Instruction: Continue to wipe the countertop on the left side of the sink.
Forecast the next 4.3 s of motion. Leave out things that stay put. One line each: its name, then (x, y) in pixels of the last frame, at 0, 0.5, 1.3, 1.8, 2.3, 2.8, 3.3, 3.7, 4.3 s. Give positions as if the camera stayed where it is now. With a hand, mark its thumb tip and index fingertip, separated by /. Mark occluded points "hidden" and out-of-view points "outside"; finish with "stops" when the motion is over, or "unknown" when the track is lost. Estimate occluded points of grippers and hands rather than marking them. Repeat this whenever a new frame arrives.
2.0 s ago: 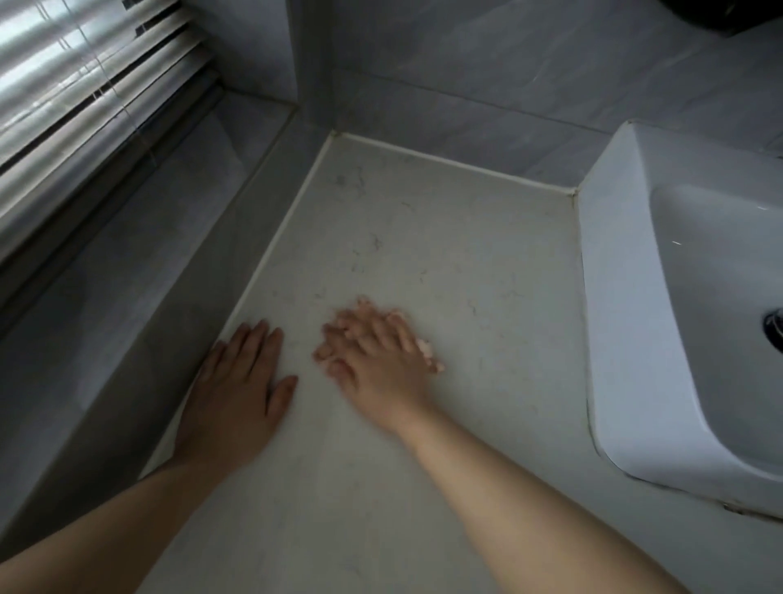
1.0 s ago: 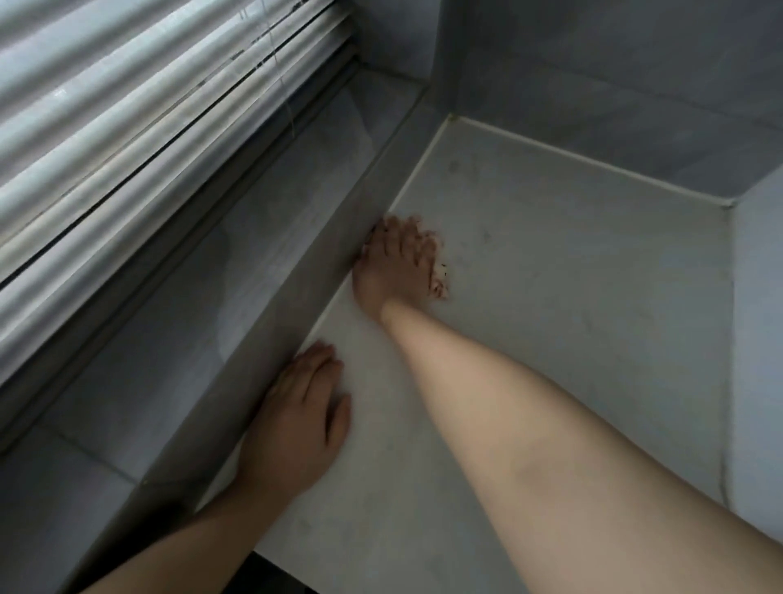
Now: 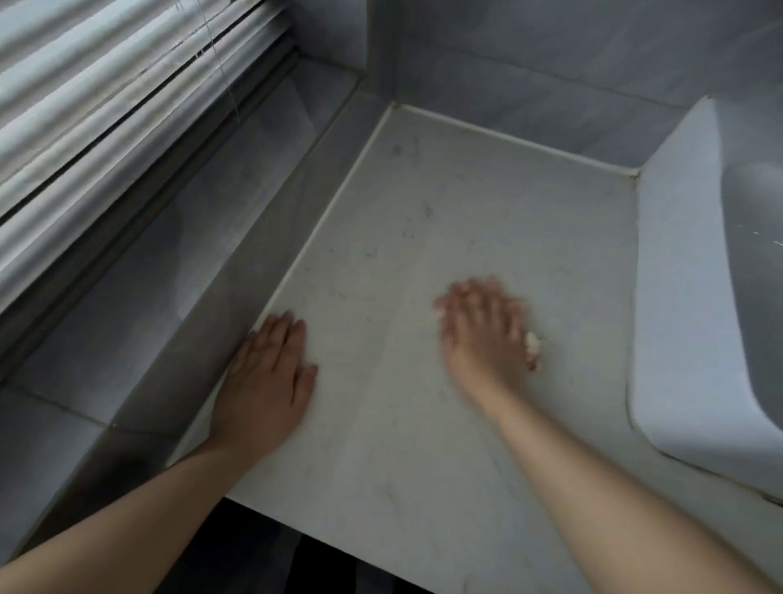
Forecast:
pink patterned cloth: (492, 321) (573, 362) (587, 385) (538, 392) (515, 371) (289, 399) (545, 458) (492, 406) (667, 533)
left hand: (307, 366)/(291, 333) (338, 391)/(312, 334) (346, 391)/(313, 332) (323, 422)/(304, 366) (254, 474)/(244, 430) (214, 489)/(199, 444) (322, 478)/(318, 410) (338, 456)/(336, 411) (501, 499)/(476, 421)
right hand: (449, 316)/(456, 293) (522, 368)/(526, 341) (550, 385)/(552, 353) (496, 378)/(509, 360) (458, 347)/(475, 322) (223, 425)/(228, 378) (468, 437)/(480, 397) (454, 403)/(456, 355) (586, 525)/(583, 478)

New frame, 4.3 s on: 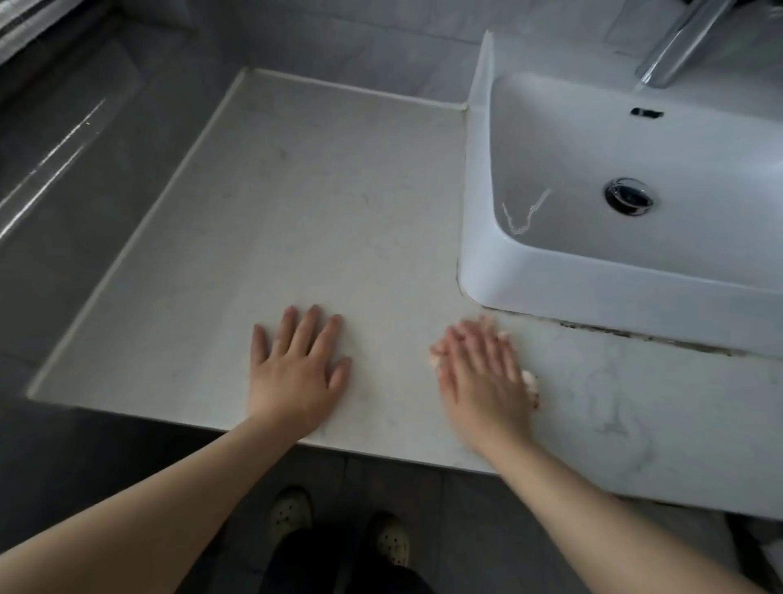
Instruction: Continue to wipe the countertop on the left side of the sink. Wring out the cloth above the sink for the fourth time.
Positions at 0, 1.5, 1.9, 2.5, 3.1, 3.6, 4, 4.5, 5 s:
pink patterned cloth: (487, 360) (553, 400) (381, 377) (299, 399) (580, 206) (746, 117) (691, 139) (670, 109) (650, 101)
left hand: (347, 356)/(334, 312) (363, 391)/(347, 332) (282, 383)/(283, 334) (229, 370)/(245, 357) (560, 159)/(566, 175) (729, 83)/(750, 127) (684, 106)/(703, 113) (692, 100)/(663, 101) (695, 41)/(655, 66)
right hand: (425, 368)/(430, 342) (506, 386)/(518, 360) (332, 391)/(341, 356) (262, 417)/(260, 392) (569, 182)/(579, 165) (766, 63)/(739, 98) (713, 84)/(721, 104) (704, 68)/(658, 112) (680, 79)/(669, 79)

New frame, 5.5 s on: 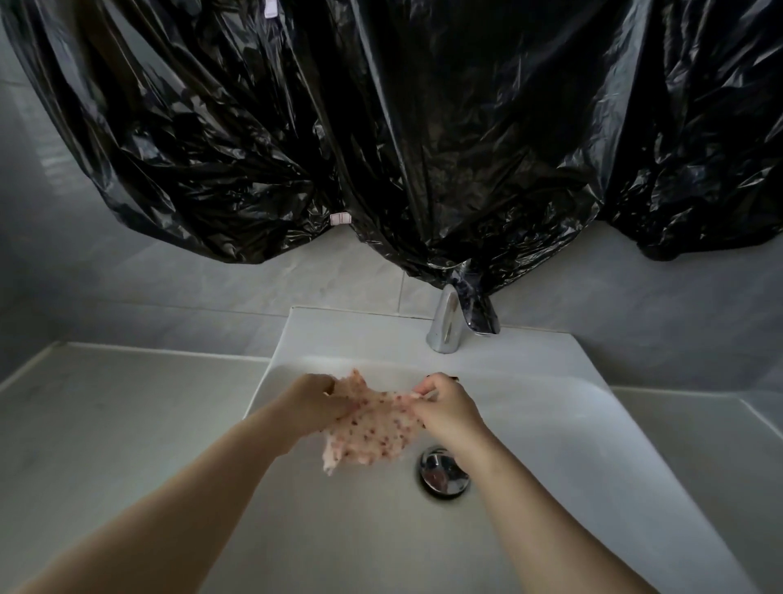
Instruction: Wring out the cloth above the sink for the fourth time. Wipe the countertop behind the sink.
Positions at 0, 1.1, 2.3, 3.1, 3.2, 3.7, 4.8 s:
pink patterned cloth: (371, 424) (328, 318) (370, 331) (491, 349) (501, 341) (484, 333) (564, 344)
left hand: (355, 395)/(353, 400) (295, 377)/(277, 361) (297, 374)/(278, 361) (445, 375)/(423, 327) (465, 373)/(425, 330) (467, 367)/(425, 331) (466, 386)/(426, 330)
right hand: (408, 392)/(410, 391) (323, 331)/(324, 314) (357, 335)/(366, 320) (463, 340)/(473, 316) (477, 347)/(477, 325) (478, 345)/(471, 327) (542, 340)/(541, 329)

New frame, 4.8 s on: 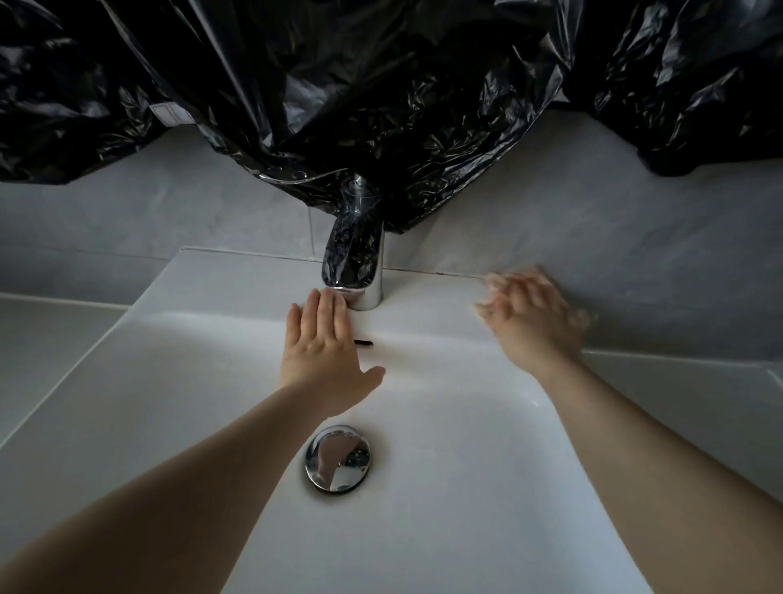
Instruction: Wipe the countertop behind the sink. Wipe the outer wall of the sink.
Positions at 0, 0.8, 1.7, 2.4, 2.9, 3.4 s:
pink patterned cloth: (529, 300) (448, 294) (574, 389) (558, 321) (564, 334) (588, 397)
left hand: (384, 353)/(335, 280) (388, 353)/(338, 282) (525, 347)/(516, 312) (548, 314)/(527, 286) (545, 316)/(525, 286) (540, 428)/(519, 387)
right hand: (498, 295)/(504, 281) (420, 293)/(430, 270) (570, 352)/(546, 358) (575, 335)/(531, 323) (583, 347)/(544, 333) (583, 395)/(534, 387)

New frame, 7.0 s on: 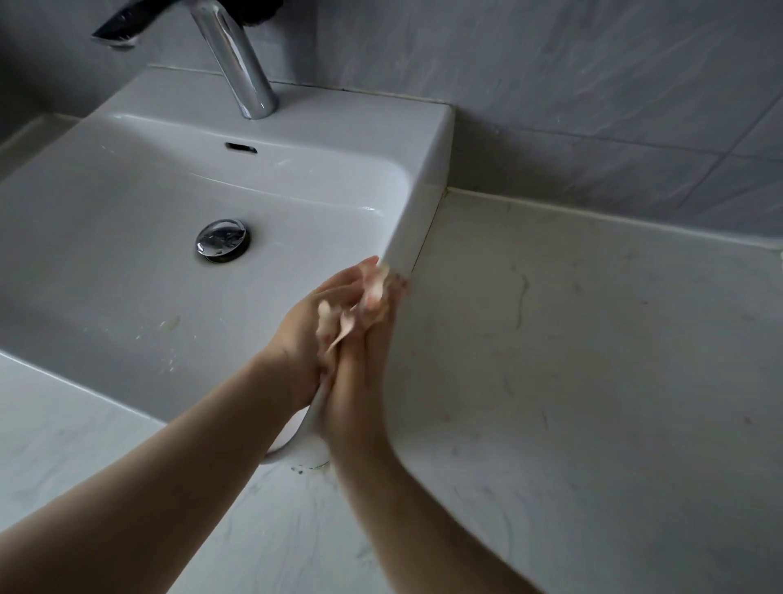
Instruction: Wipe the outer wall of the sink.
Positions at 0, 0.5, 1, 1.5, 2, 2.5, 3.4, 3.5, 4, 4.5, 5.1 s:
pink patterned cloth: hidden hidden (321, 433) (329, 426) (350, 406) (319, 422) (283, 444) (308, 431) (333, 456) (305, 451) (219, 437)

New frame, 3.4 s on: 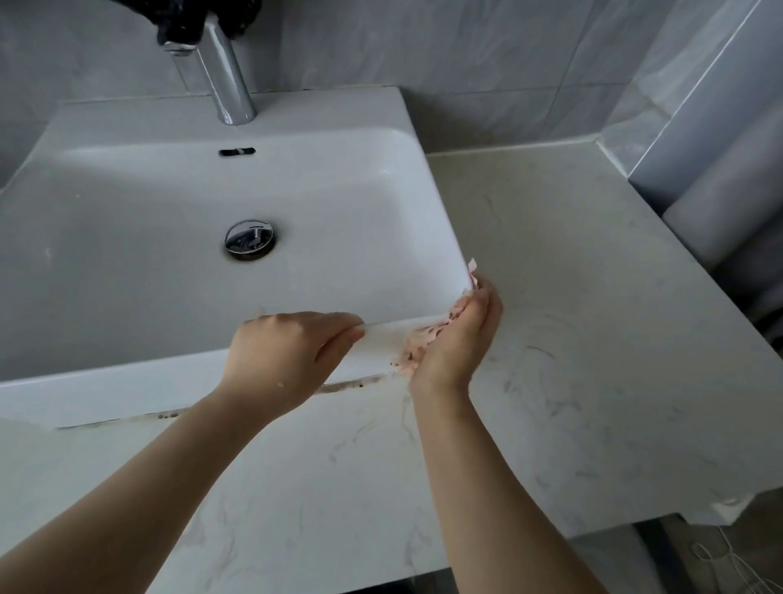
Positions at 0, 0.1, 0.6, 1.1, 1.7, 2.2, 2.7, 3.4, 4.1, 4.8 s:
pink patterned cloth: (440, 326) (447, 314) (467, 327) (465, 313) (415, 323) (365, 342) (346, 367) (424, 337) (256, 382) (329, 358)
left hand: (353, 325)/(352, 342) (354, 325)/(357, 338) (310, 324)/(336, 322) (261, 335)/(285, 341) (261, 334)/(290, 335) (258, 335)/(287, 340) (252, 336)/(279, 345) (122, 360)/(172, 363) (88, 361)/(139, 361) outside/(16, 386)
right hand: (474, 287)/(462, 278) (478, 272)/(466, 259) (452, 312)/(468, 295) (452, 307)/(481, 296) (401, 312)/(442, 301) (356, 325)/(420, 329) (342, 350)/(391, 360) (408, 319)/(454, 322) (246, 365)/(302, 371) (308, 334)/(359, 348)

